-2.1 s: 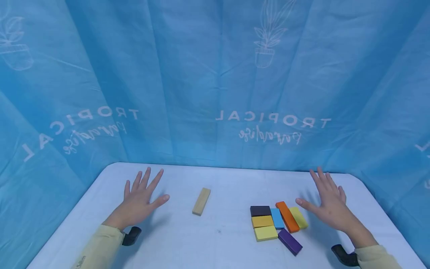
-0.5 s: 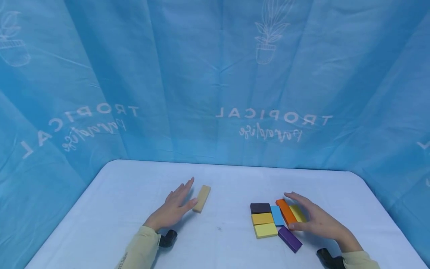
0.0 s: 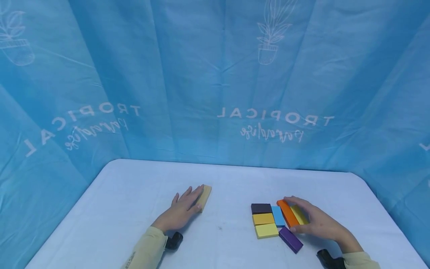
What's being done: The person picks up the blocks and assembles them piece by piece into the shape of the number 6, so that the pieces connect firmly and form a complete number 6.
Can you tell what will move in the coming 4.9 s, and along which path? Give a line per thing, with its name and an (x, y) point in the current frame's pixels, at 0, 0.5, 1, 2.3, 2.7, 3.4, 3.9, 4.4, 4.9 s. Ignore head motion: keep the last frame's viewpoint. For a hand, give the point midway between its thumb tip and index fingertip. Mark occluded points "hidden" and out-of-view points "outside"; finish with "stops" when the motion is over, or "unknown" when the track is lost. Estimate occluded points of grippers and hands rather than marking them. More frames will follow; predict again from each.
orange block: (288, 214) (289, 214) (289, 214) (289, 206) (289, 202) (279, 194) (266, 187) (252, 182) (242, 178)
right hand: (280, 213) (279, 214) (280, 215) (280, 204) (280, 201) (270, 191) (258, 186) (244, 181) (236, 176)

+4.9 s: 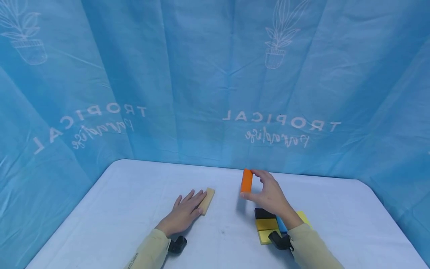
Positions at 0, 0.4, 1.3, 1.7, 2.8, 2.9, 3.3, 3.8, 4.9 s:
orange block: (247, 182) (239, 179) (227, 176) (223, 176) (220, 176) stops
right hand: (240, 180) (233, 177) (222, 175) (219, 174) (214, 175) stops

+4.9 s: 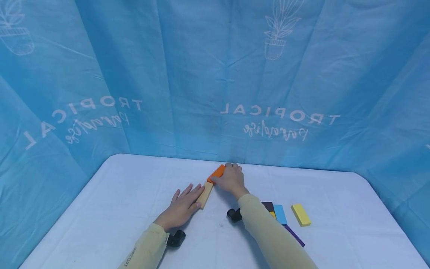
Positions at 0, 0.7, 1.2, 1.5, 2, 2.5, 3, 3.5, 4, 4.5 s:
dark brown block: (268, 206) (268, 206) (268, 206) (268, 206) (268, 206) (268, 206) (268, 206) (261, 205) (260, 205) (259, 202)
right hand: (214, 171) (223, 166) (238, 166) (246, 173) (265, 185) (261, 201) (258, 205) (258, 205) (256, 207) (254, 202)

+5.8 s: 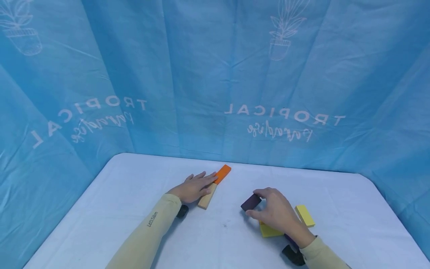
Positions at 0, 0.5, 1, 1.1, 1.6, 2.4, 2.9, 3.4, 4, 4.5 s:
dark brown block: (251, 203) (238, 206) (227, 210) (224, 212) (216, 216) (204, 221) (202, 220) stops
right hand: (245, 201) (231, 204) (220, 210) (218, 210) (210, 215) (198, 220) (195, 219) stops

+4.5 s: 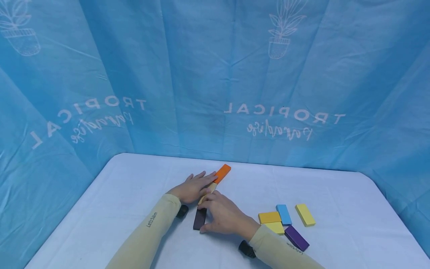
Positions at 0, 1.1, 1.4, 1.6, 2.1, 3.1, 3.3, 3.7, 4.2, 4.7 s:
light blue block: (284, 214) (284, 214) (284, 214) (284, 214) (284, 214) (283, 213) (284, 213) (284, 212) (284, 212) (287, 203)
right hand: (194, 218) (210, 217) (223, 216) (233, 214) (253, 211) (274, 213) (275, 213) (275, 211) (275, 212) (277, 204)

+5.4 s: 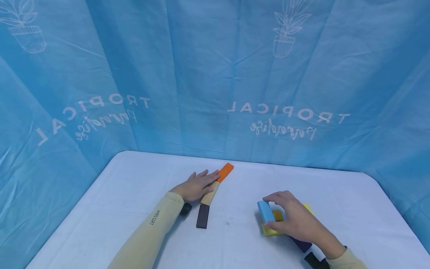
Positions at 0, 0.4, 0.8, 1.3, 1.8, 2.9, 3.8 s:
light blue block: (266, 212) (252, 220) (240, 225) (229, 232) (222, 237) (209, 241) (209, 240)
right hand: (258, 211) (243, 219) (232, 223) (219, 230) (211, 235) (199, 241) (199, 242)

